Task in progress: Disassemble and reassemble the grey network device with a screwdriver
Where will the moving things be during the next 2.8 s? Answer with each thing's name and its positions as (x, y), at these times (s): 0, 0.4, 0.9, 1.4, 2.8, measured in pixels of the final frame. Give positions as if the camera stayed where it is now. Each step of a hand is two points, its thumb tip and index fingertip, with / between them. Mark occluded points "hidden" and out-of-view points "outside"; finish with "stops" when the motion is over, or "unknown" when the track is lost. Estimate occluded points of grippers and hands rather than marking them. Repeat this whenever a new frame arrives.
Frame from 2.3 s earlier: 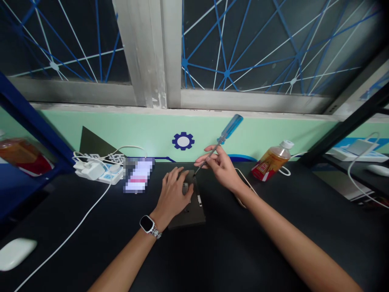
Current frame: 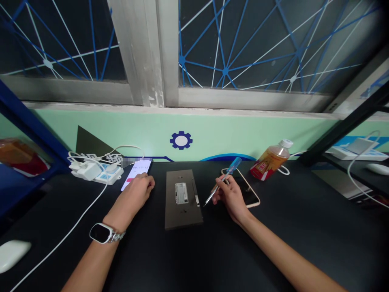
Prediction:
blue-handled screwdriver: (223, 180) (219, 188) (213, 193) (208, 179) (208, 179)
grey network device: (183, 199) (183, 199) (183, 199) (186, 185) (192, 201)
left hand: (153, 184)/(154, 189) (178, 187)/(181, 176) (172, 181)/(171, 183) (174, 177)/(175, 181) (164, 172)/(175, 174)
right hand: (218, 178)/(222, 180) (213, 185)/(220, 193) (210, 192)/(215, 191) (201, 203)/(199, 179) (210, 189)/(212, 195)

